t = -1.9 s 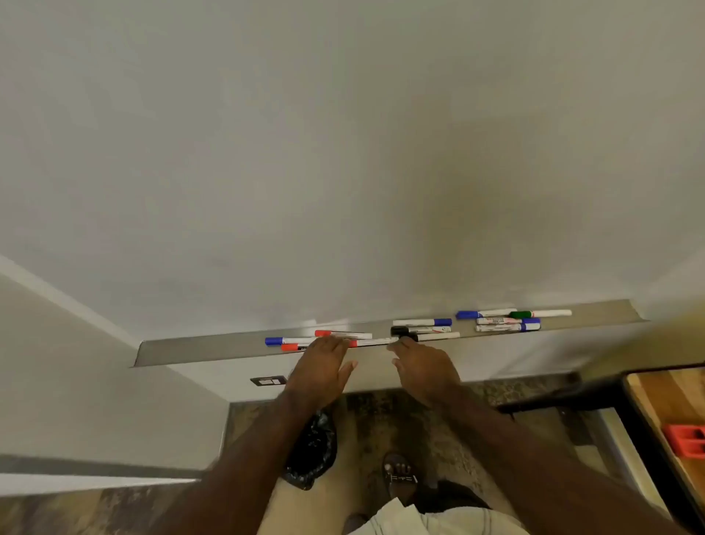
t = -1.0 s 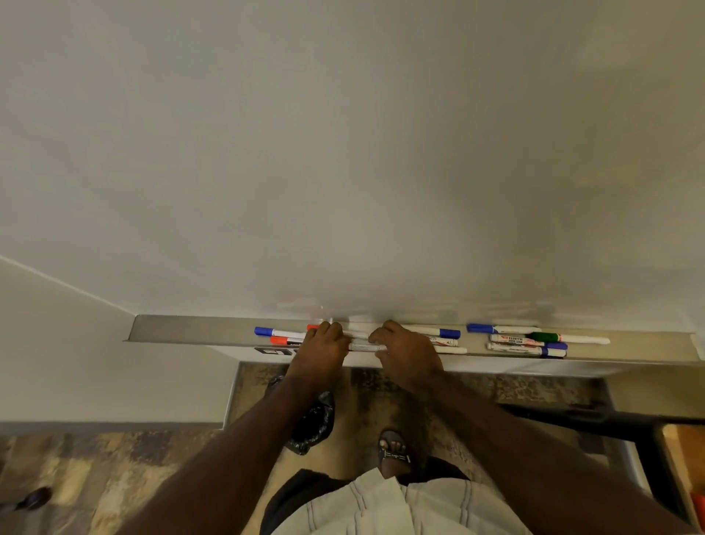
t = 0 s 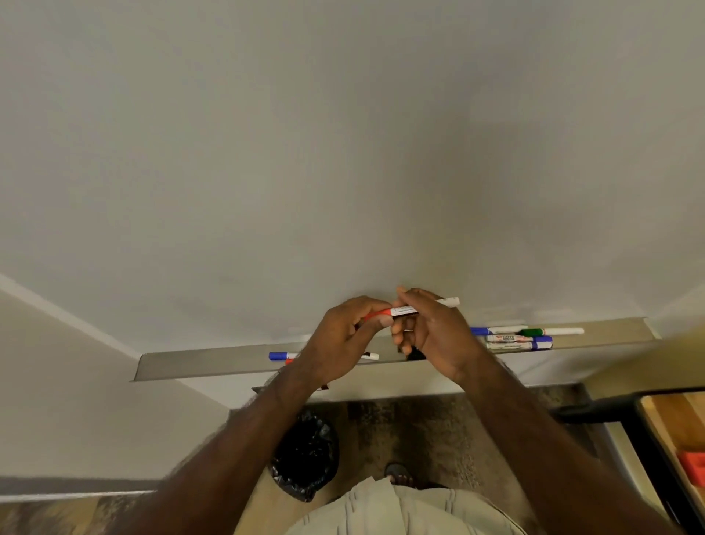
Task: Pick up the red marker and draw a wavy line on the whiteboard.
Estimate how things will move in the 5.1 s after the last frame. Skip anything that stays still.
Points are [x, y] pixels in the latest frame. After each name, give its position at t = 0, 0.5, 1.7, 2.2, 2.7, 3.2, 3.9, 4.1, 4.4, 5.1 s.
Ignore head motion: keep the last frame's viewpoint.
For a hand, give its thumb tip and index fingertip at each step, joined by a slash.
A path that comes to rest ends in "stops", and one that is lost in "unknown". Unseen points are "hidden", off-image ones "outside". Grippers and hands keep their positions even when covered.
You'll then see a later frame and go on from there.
red whiteboard marker: [414, 309] [454, 276] hidden hidden outside outside outside outside outside outside
red marker cap: [380, 314] [359, 274] outside outside outside outside outside outside outside outside
left hand: [384, 314]/[395, 308] [360, 282]/[371, 245] unknown
right hand: [401, 290]/[394, 311] [443, 256]/[415, 264] unknown

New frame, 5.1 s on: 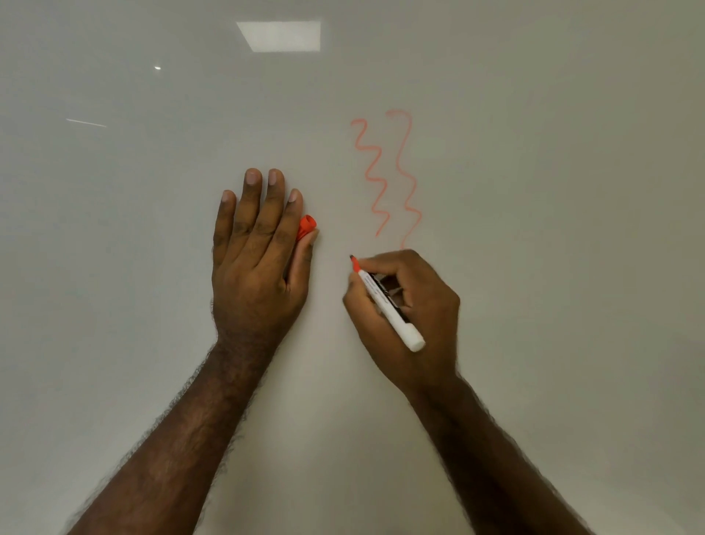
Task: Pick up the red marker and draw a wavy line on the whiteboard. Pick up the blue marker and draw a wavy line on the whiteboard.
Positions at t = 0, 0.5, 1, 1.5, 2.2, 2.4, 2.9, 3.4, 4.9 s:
red whiteboard marker: [388, 307] [393, 360] [405, 374] [503, 257] [458, 359] [464, 365] [412, 446] [373, 524] outside
red marker cap: [306, 226] [307, 231] [306, 236] [304, 247] [307, 264] [312, 303] [319, 464] outside outside
left hand: [298, 231]/[280, 194] [297, 235]/[280, 199] [297, 240]/[280, 204] [294, 251]/[278, 218] [299, 267]/[286, 236] [304, 306]/[295, 272] [325, 473]/[322, 431] outside/[330, 520] outside
right hand: [365, 276]/[369, 270] [373, 331]/[377, 337] [389, 338]/[388, 341] [476, 231]/[481, 228] [427, 336]/[430, 328] [421, 345]/[434, 340] [392, 412]/[372, 440] [354, 491]/[350, 532] outside

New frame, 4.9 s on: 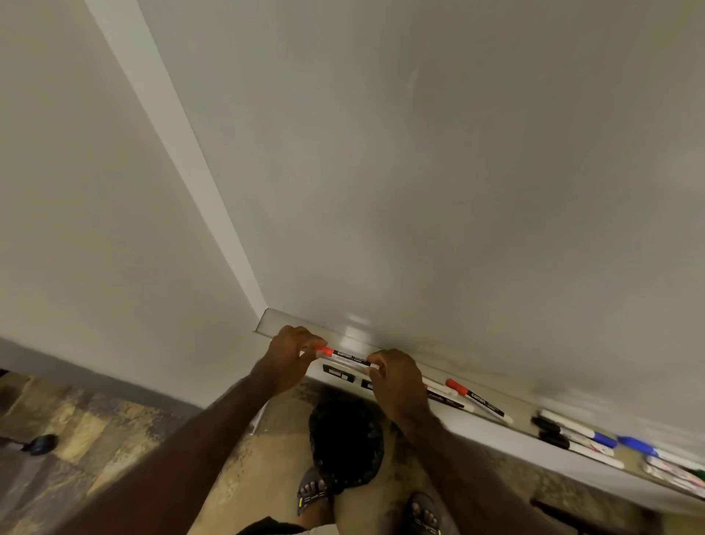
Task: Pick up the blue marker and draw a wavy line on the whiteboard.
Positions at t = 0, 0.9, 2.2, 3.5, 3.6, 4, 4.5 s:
red whiteboard marker: [347, 357] [356, 364] [366, 375] stops
blue whiteboard marker: [433, 385] [412, 375] [476, 399] [605, 418] [621, 421] outside outside
blue marker cap: hidden [401, 370] [466, 398] [610, 438] [630, 446] [704, 495] outside
left hand: [323, 349]/[326, 347] [346, 353]/[346, 347] [454, 394]/[457, 393] [592, 429]/[596, 424] [602, 429]/[617, 437] [657, 443]/[651, 447] outside
right hand: [372, 367]/[367, 364] [415, 380]/[410, 369] [511, 416]/[503, 411] [607, 406]/[575, 407] [625, 412]/[586, 410] outside/[687, 432] outside

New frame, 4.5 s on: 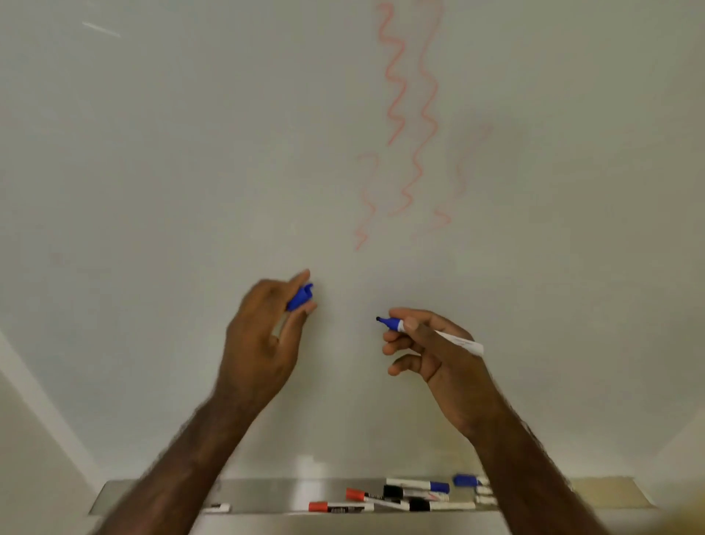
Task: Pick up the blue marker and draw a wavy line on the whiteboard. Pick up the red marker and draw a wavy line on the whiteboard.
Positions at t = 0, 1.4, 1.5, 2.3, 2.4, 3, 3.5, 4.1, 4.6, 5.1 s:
blue whiteboard marker: [431, 334] [362, 111] [361, 133] [356, 262] [344, 273] [351, 306] [368, 323] [386, 356] [366, 357] [326, 398]
blue marker cap: [300, 297] [260, 87] [259, 89] [262, 134] [263, 147] [264, 186] [267, 214] [267, 243] [293, 355] [282, 410]
left hand: [303, 303]/[300, 274] [255, 93]/[227, 38] [254, 93]/[226, 40] [254, 138]/[230, 95] [255, 149]/[230, 107] [255, 188]/[233, 155] [258, 213]/[237, 183] [262, 242]/[245, 213] [288, 363]/[289, 334] [282, 419]/[288, 388]
right hand: [408, 325]/[392, 318] [344, 107]/[351, 103] [339, 133]/[345, 127] [336, 249]/[342, 246] [331, 260]/[334, 256] [345, 285]/[346, 284] [362, 300]/[360, 303] [373, 336]/[373, 341] [352, 348]/[337, 345] [323, 386]/[304, 399]

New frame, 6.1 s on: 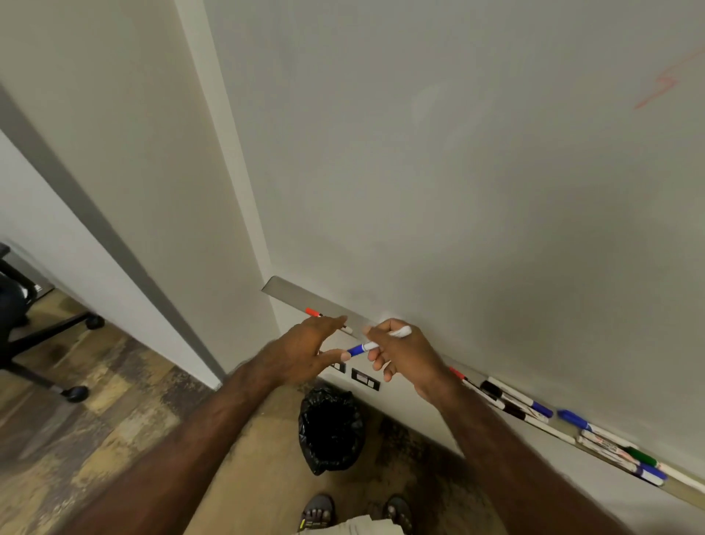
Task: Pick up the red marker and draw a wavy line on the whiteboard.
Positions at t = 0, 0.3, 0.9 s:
blue whiteboard marker: [379, 341] [338, 384] [337, 415]
blue marker cap: [356, 351] [337, 398] hidden
left hand: [348, 354]/[345, 318] [327, 356]/[321, 322] [375, 351]/[380, 321]
right hand: [364, 332]/[368, 348] [335, 364]/[343, 365] [401, 367]/[405, 366]

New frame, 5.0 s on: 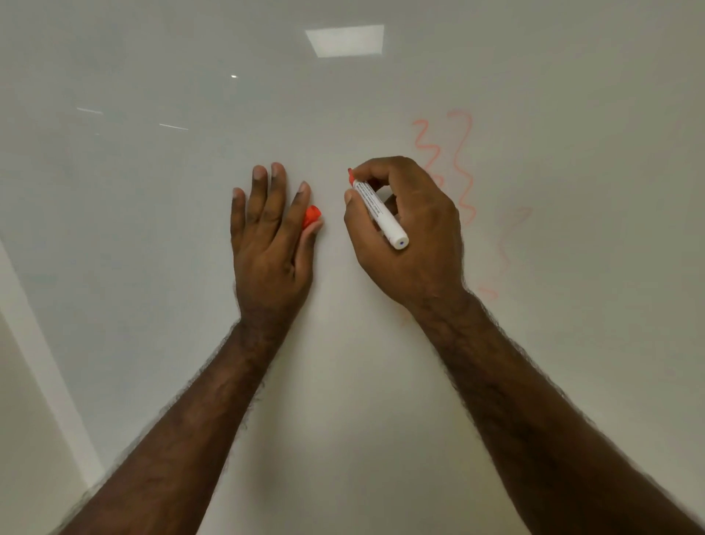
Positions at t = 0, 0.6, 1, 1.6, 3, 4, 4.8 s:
red whiteboard marker: [378, 210] [395, 244] [386, 296] [394, 354] [409, 333] [391, 382] [428, 416]
red marker cap: [312, 215] [311, 221] [309, 245] [310, 261] [312, 274] [310, 280] [315, 337]
left hand: [308, 219]/[293, 185] [307, 224]/[291, 190] [307, 247]/[292, 216] [306, 263]/[290, 233] [306, 275]/[292, 247] [307, 283]/[292, 253] [313, 349]/[303, 314]
right hand: [357, 191]/[366, 173] [375, 226]/[382, 218] [376, 271]/[383, 263] [381, 326]/[387, 324] [396, 309]/[400, 297] [383, 356]/[386, 354] [398, 402]/[402, 399]

